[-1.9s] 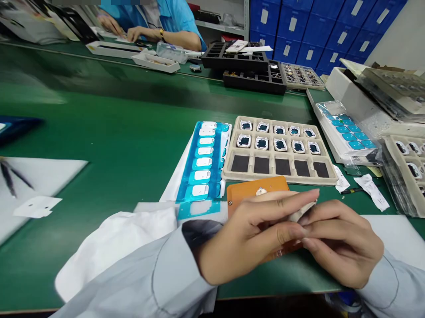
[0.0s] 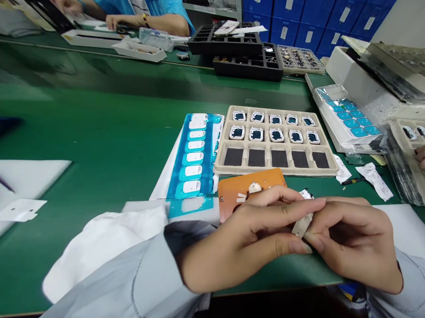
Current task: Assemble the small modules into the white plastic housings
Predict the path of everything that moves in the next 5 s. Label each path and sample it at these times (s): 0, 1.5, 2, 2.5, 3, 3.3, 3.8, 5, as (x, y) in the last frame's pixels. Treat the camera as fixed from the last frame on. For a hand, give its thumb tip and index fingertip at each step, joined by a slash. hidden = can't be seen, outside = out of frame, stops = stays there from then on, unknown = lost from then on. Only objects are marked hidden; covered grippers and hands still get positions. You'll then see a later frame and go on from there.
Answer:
white plastic housing with module: (302, 224) (307, 218) (308, 230) (309, 233) (309, 232) (309, 231) (310, 231) (292, 220)
left hand: (308, 247)/(334, 204) (304, 231)/(325, 212) (305, 234)/(311, 265) (307, 233)/(309, 267) (305, 234)/(306, 267) (305, 233)/(306, 267) (307, 231)/(306, 263) (302, 241)/(300, 202)
right hand: (304, 233)/(314, 251) (315, 221)/(325, 221) (299, 225)/(305, 222) (300, 227)/(307, 225) (298, 226)/(308, 227) (297, 226)/(309, 228) (297, 227)/(310, 229) (304, 214)/(310, 206)

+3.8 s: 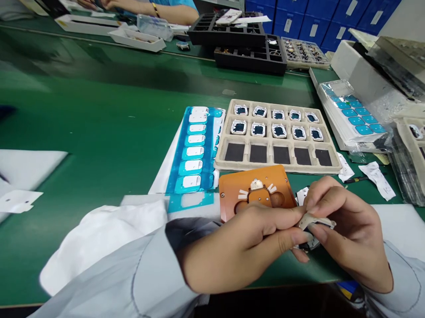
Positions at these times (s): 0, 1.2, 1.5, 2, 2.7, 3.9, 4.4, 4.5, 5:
white plastic housing with module: (314, 230) (296, 218) (296, 219) (297, 223) (298, 226) (298, 228) (298, 230) stops
left hand: (311, 230)/(310, 262) (307, 240)/(304, 200) (306, 240)/(304, 208) (300, 243)/(302, 213) (302, 248)/(304, 217) (305, 250)/(306, 219) (303, 251)/(308, 221) stops
right hand: (301, 226)/(315, 229) (308, 213)/(316, 205) (306, 219)/(317, 210) (305, 222)/(317, 212) (305, 226)/(317, 223) (307, 227)/(317, 225) (307, 227)/(321, 231) (307, 227)/(321, 231) (305, 230)/(323, 235)

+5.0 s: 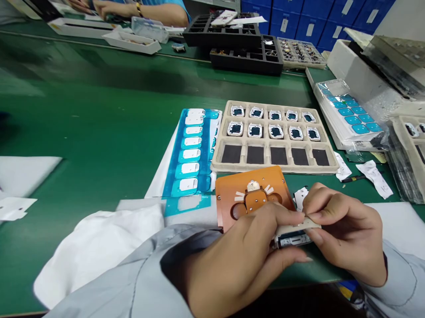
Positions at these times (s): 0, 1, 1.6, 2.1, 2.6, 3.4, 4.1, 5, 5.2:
white plastic housing with module: (295, 233) (296, 235) (297, 236) (301, 234) (292, 231) (295, 236) (289, 227) (252, 183) (255, 196)
thin clear gasket ring: hidden hidden hidden hidden hidden hidden (344, 216) (306, 182) (297, 173)
left hand: (301, 256)/(302, 222) (305, 259)/(303, 226) (305, 257)/(307, 226) (313, 274)/(328, 213) (328, 287)/(311, 224) (314, 259)/(332, 231) (316, 278)/(314, 218) (239, 207)/(262, 151) (236, 219)/(256, 164)
right hand: (301, 231)/(319, 237) (305, 234)/(315, 233) (300, 233)/(320, 239) (310, 225)/(306, 221) (289, 253)/(299, 242) (291, 258)/(300, 251) (365, 239)/(357, 230) (278, 168)/(252, 156) (262, 170)/(260, 172)

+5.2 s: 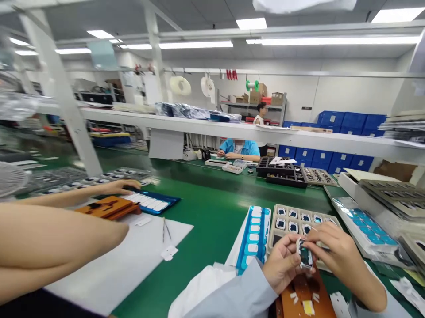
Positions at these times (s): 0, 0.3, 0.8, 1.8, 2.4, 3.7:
thin clear gasket ring: (320, 245) (313, 237) (311, 239) (308, 239) (311, 238) (312, 238)
left hand: (301, 256)/(302, 241) (303, 261)/(303, 244) (306, 261)/(305, 245) (297, 248)/(310, 250) (296, 248)/(311, 252) (298, 245)/(309, 252)

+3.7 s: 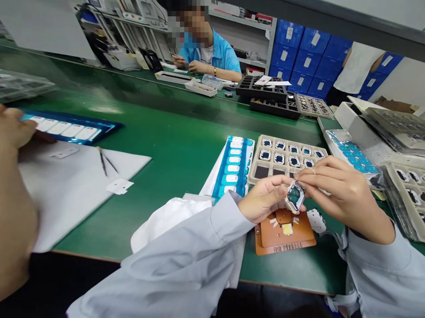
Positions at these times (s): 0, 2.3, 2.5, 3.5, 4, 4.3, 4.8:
white plastic housing with module: (295, 196) (294, 196) (295, 192) (294, 186) (287, 177) (282, 172) (284, 174)
thin clear gasket ring: (305, 176) hidden (322, 179) (371, 165) hidden hidden hidden
left hand: (288, 187)/(298, 190) (291, 190)/(302, 183) (291, 190)/(301, 177) (293, 188)/(296, 172) (286, 177)/(285, 162) (281, 171)/(283, 156) (282, 173)/(287, 159)
right hand: (303, 183)/(297, 184) (339, 191)/(343, 191) (310, 191)/(312, 196) (358, 182)/(360, 188) unknown

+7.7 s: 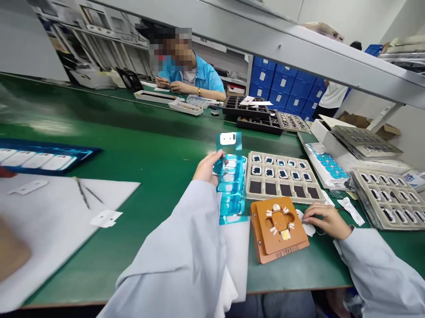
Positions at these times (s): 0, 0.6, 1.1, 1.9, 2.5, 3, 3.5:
white plastic housing with module: (218, 166) (229, 169) hidden hidden hidden hidden hidden
blue backing film sheet: (231, 181) (237, 187) (255, 188) (259, 193) (259, 195) (250, 185) (233, 197)
white and black adhesive pad: (228, 139) (240, 147) (276, 178) (277, 182) (286, 176) (299, 170) (317, 179)
left hand: (223, 148)/(224, 155) (239, 157)/(236, 156) (269, 178)/(267, 180) (274, 187)/(275, 188) (272, 185)/(277, 182) (255, 165)/(253, 164) (227, 151)/(222, 149)
right hand: (304, 219)/(303, 221) (306, 215)/(302, 221) (289, 194)/(284, 194) (277, 193)/(279, 174) (291, 178)/(296, 167) (308, 168)/(308, 161) (324, 184)/(316, 177)

